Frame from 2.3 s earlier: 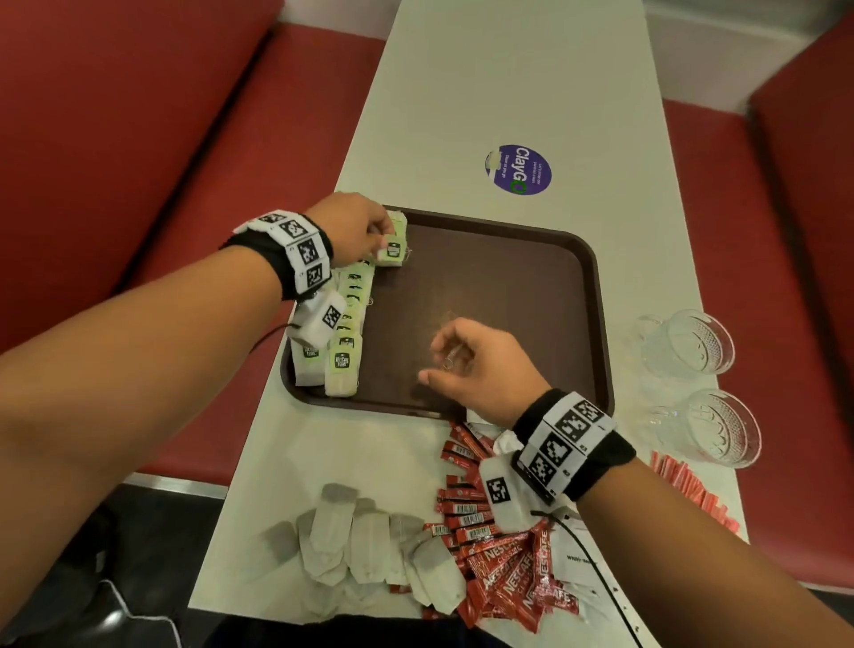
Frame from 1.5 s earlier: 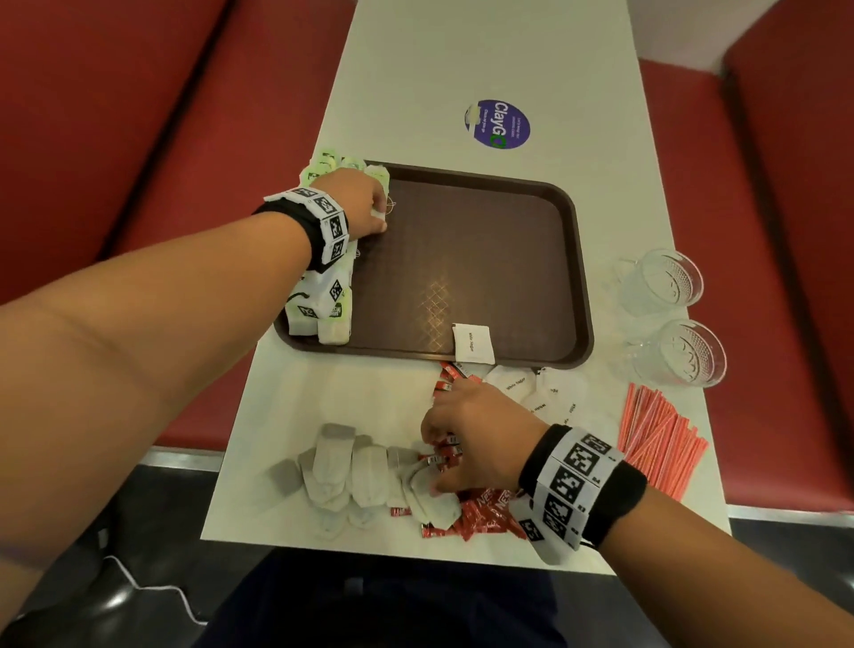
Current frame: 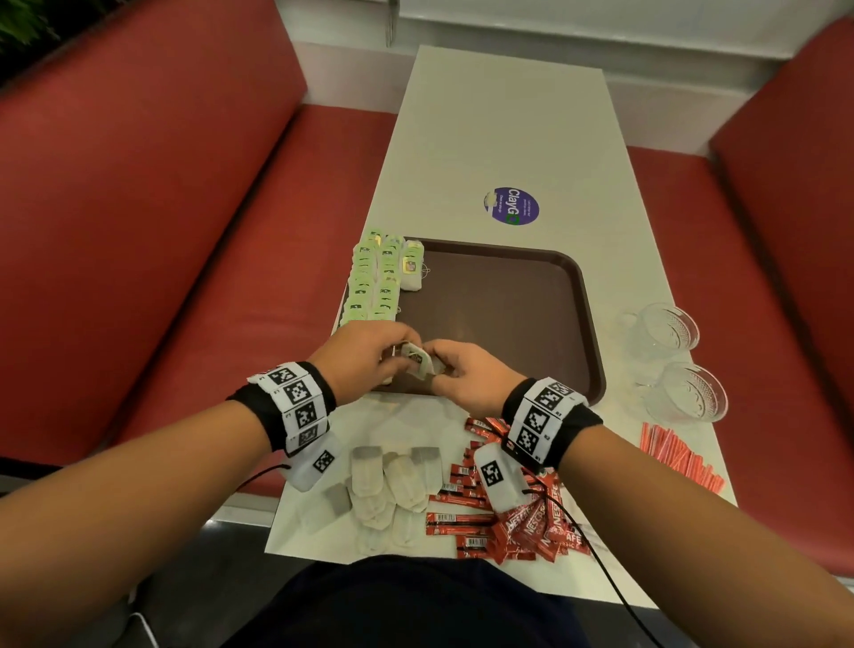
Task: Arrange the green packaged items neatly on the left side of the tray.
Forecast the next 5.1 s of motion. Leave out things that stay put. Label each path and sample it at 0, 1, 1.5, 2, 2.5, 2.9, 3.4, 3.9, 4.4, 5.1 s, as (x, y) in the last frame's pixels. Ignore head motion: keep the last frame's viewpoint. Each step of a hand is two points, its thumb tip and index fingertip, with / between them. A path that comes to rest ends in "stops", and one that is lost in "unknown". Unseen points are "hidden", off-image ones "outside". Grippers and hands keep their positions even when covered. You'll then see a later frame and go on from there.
green-tagged tea bag: (415, 359) (432, 296) (413, 278) (414, 278) hidden hidden hidden hidden hidden hidden
green-tagged tea bag: (426, 365) (448, 307) (456, 305) (452, 304) (445, 299) (411, 290) stops
green-tagged tea bag: hidden hidden hidden hidden hidden hidden hidden hidden (419, 486) (416, 374)
left hand: (413, 364)/(417, 351) (426, 297)/(425, 297) (411, 273)/(401, 269) (424, 286)/(413, 271) (443, 291)/(444, 292) (410, 275)/(410, 274) (424, 297)/(414, 290) (419, 418)/(412, 418) (419, 501)/(411, 462) (415, 369)/(421, 370)
right hand: (420, 377)/(411, 366) (424, 310)/(429, 314) (446, 312)/(454, 314) (445, 305)/(447, 312) (437, 304)/(443, 313) (442, 354)/(439, 346) (439, 420)/(436, 400) (435, 497)/(421, 465) (427, 471)/(421, 457) (433, 386)/(439, 369)

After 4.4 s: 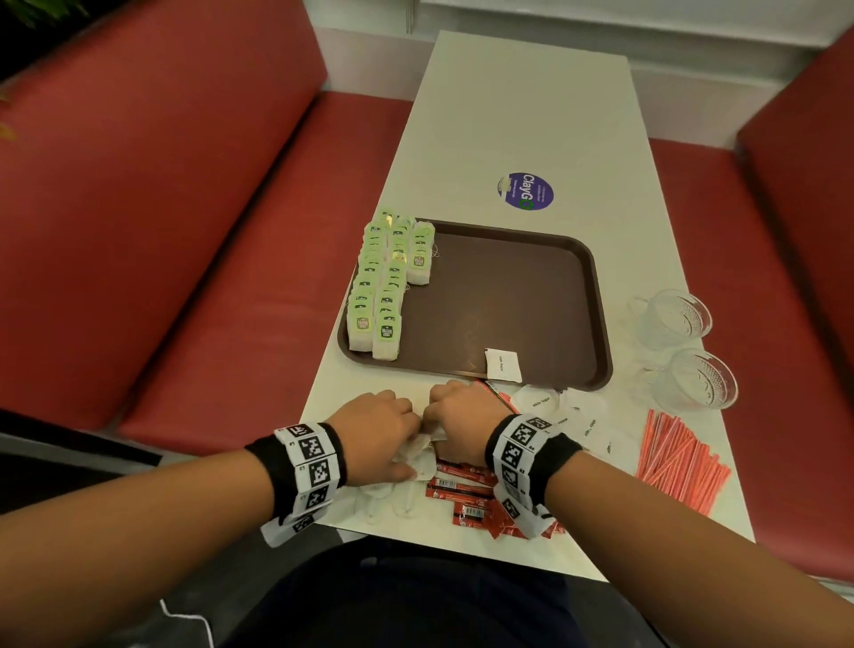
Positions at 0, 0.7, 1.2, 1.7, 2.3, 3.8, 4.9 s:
green-tagged tea bag: (419, 458) (420, 347) (433, 303) (419, 275) hidden hidden hidden
green-tagged tea bag: hidden (449, 352) (459, 331) (465, 325) (466, 317) hidden (415, 281)
green-tagged tea bag: hidden (425, 457) (425, 457) (425, 457) (425, 457) (425, 457) (454, 415)
left hand: (418, 472)/(412, 435) (419, 342)/(426, 344) (429, 298)/(434, 295) (417, 263)/(417, 256) (442, 262)/(427, 264) (432, 282)/(421, 270) (419, 460)/(407, 429)
right hand: (428, 444)/(422, 431) (436, 359)/(443, 342) (441, 323)/(445, 317) (461, 322)/(469, 318) (458, 310)/(462, 313) (424, 435)/(424, 428) (471, 399)/(461, 391)

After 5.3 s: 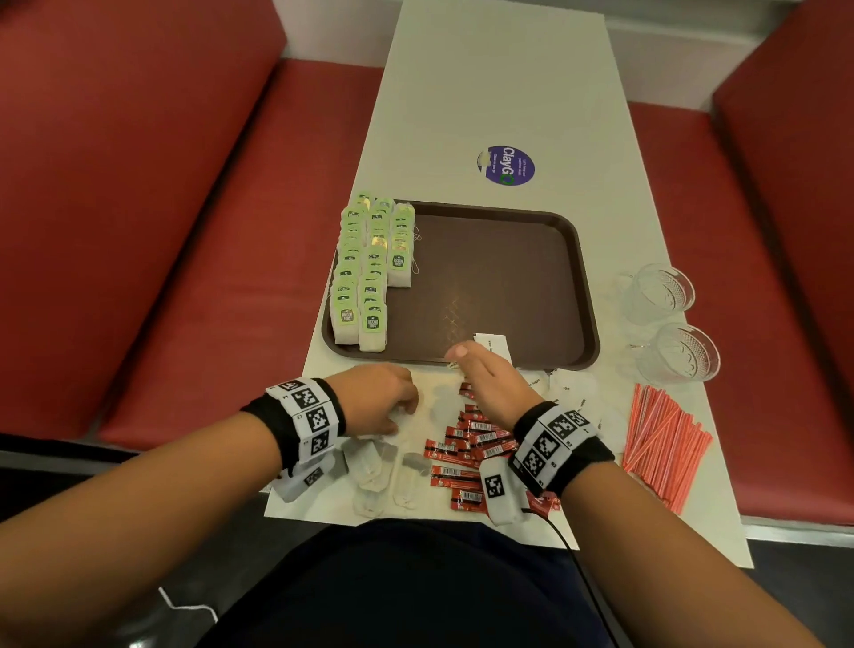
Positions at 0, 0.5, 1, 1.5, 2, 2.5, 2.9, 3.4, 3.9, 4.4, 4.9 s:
green-tagged tea bag: hidden (396, 384) (424, 332) (429, 317) (428, 307) (400, 282) (403, 274) hidden hidden hidden hidden
green-tagged tea bag: (452, 361) (455, 351) (446, 331) (447, 319) (451, 312) (444, 302) (438, 305) (442, 293) (405, 289) (402, 287) (398, 285)
green-tagged tea bag: hidden hidden hidden hidden hidden (414, 464) (414, 464) (414, 464) (414, 464) (411, 454) (409, 444)
left hand: (397, 427)/(408, 409) (404, 385)/(402, 381) (415, 331)/(424, 315) (434, 322)/(437, 316) (428, 306)/(429, 304) (396, 272)/(393, 265) (414, 270)/(395, 252) (446, 290)/(440, 286) (405, 280)/(401, 277) (414, 290)/(403, 271) (369, 428)/(369, 422)
right hand: (458, 350)/(447, 357) (460, 356)/(449, 358) (411, 346)/(415, 325) (415, 334)/(428, 322) (420, 313)/(430, 317) (447, 297)/(437, 302) (441, 306)/(441, 301) (437, 293)/(448, 290) (429, 366)/(434, 348) (414, 453)/(419, 420) (405, 474)/(405, 445)

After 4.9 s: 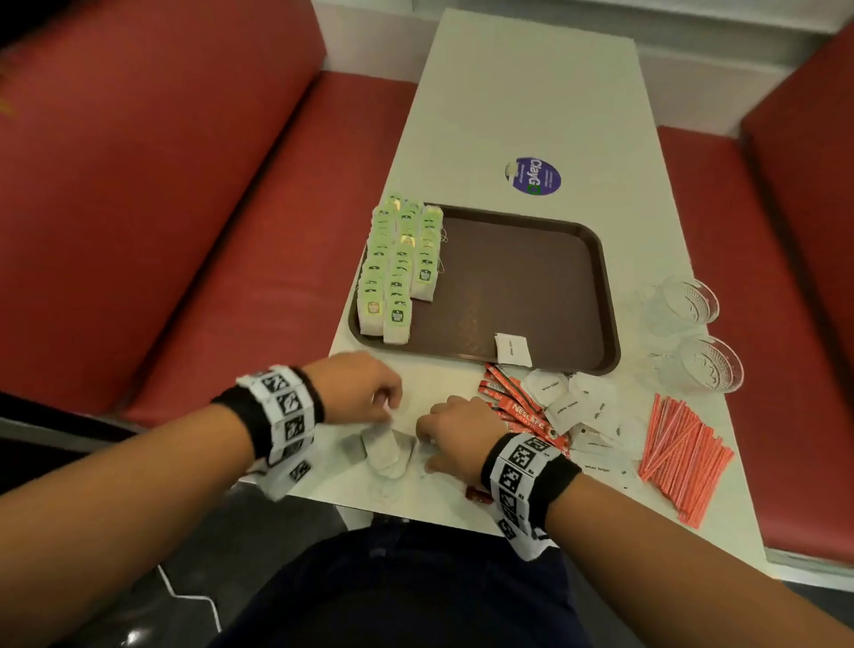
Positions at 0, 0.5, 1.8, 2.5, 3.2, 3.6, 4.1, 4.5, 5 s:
green-tagged tea bag: (380, 446) (390, 437) (427, 308) (421, 293) hidden hidden hidden hidden hidden
green-tagged tea bag: (428, 431) (426, 421) (452, 305) (471, 290) (468, 296) (451, 281) (426, 296) stops
left hand: (389, 414)/(390, 409) (378, 440)/(386, 427) (412, 307)/(417, 302) (420, 283)/(417, 279) (444, 287)/(424, 278) (456, 274)/(455, 275) (425, 287)/(421, 273) (433, 314)/(425, 296) (368, 358)/(365, 346)
right hand: (422, 464)/(422, 436) (434, 421)/(432, 405) (421, 314)/(431, 313) (470, 300)/(475, 297) (464, 292)/(464, 291) (450, 284)/(465, 260) (452, 288)/(438, 267) (437, 297)/(430, 292) (405, 358)/(400, 349)

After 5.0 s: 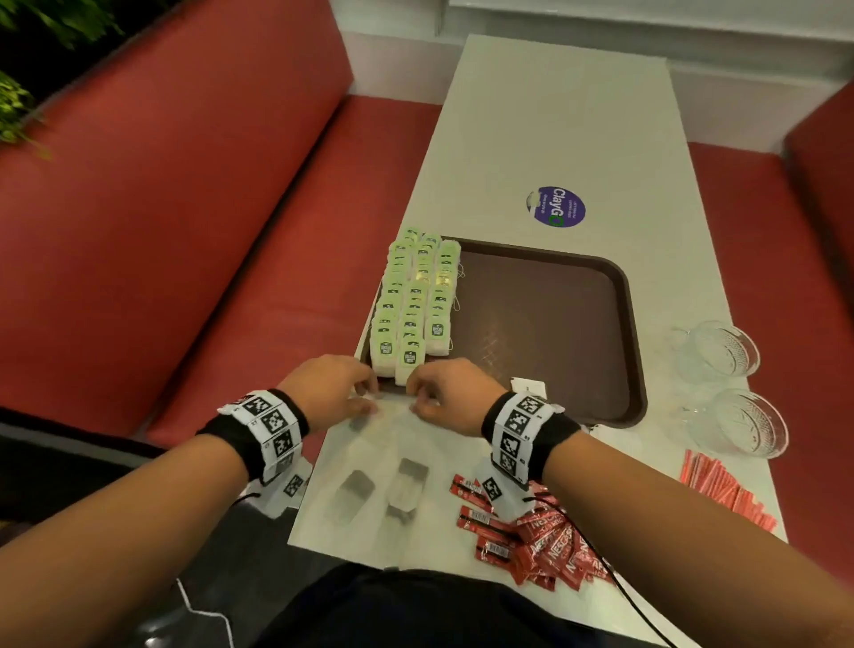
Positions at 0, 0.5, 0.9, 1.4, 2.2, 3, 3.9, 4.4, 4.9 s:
green-tagged tea bag: (366, 412) (374, 429) (382, 392) (419, 362) (444, 325) (446, 336) hidden hidden hidden
green-tagged tea bag: (407, 485) (407, 485) (439, 425) (454, 354) (459, 335) (476, 341) (472, 347) (441, 367) (442, 366)
left hand: (378, 404)/(376, 390) (367, 437)/(373, 414) (382, 397)/(375, 398) (432, 365)/(425, 350) (445, 332)/(436, 334) (441, 325)/(438, 328) (462, 354)/(450, 347) (440, 357)/(441, 348) (435, 379)/(438, 359)
right hand: (415, 407)/(411, 396) (411, 491)/(401, 469) (452, 424)/(431, 428) (426, 370)/(428, 357) (437, 338)/(442, 331) (460, 346)/(461, 336) (471, 353)/(472, 353) (476, 365)/(459, 357) (461, 368)/(449, 377)

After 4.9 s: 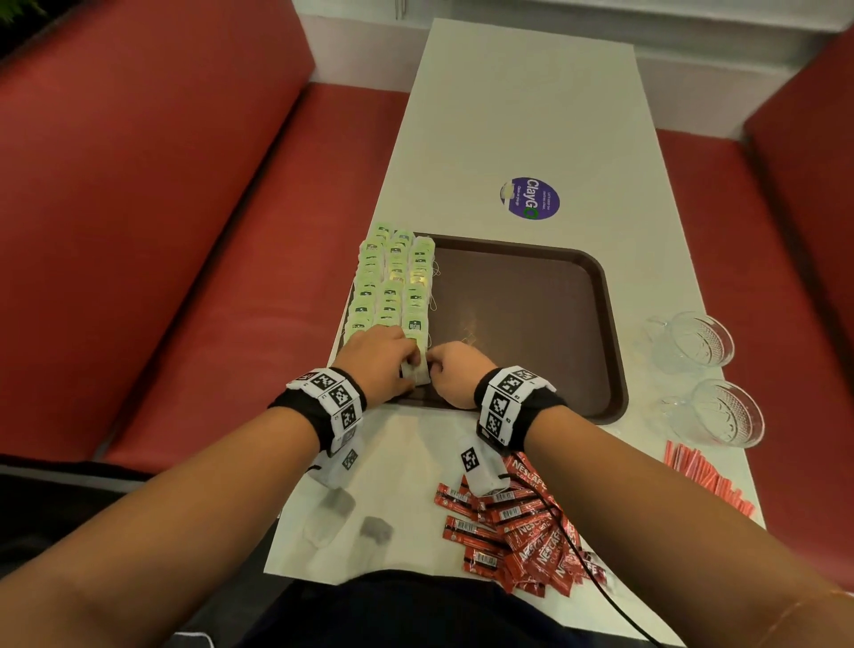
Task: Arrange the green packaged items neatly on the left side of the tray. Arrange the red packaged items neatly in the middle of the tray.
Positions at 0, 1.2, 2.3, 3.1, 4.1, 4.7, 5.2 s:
green-tagged tea bag: (328, 517) (339, 488) (416, 382) (424, 364) hidden hidden hidden
green-tagged tea bag: (370, 544) hidden (444, 389) (479, 369) (412, 377) stops
white sugar sachet: (511, 394) (511, 394) (511, 394) (511, 394) (511, 394) (526, 386) (575, 428)
left hand: (414, 384)/(416, 363) (342, 495)/(345, 479) (418, 382)/(422, 382) (438, 372)/(411, 356) (409, 373)/(406, 353) (439, 369)/(424, 350) (505, 426)/(517, 416)
right hand: (440, 372)/(428, 381) (389, 509)/(378, 516) (422, 397)/(423, 390) (475, 377)/(475, 375) (501, 392)/(526, 366) (537, 396)/(535, 376) (596, 431)/(593, 418)

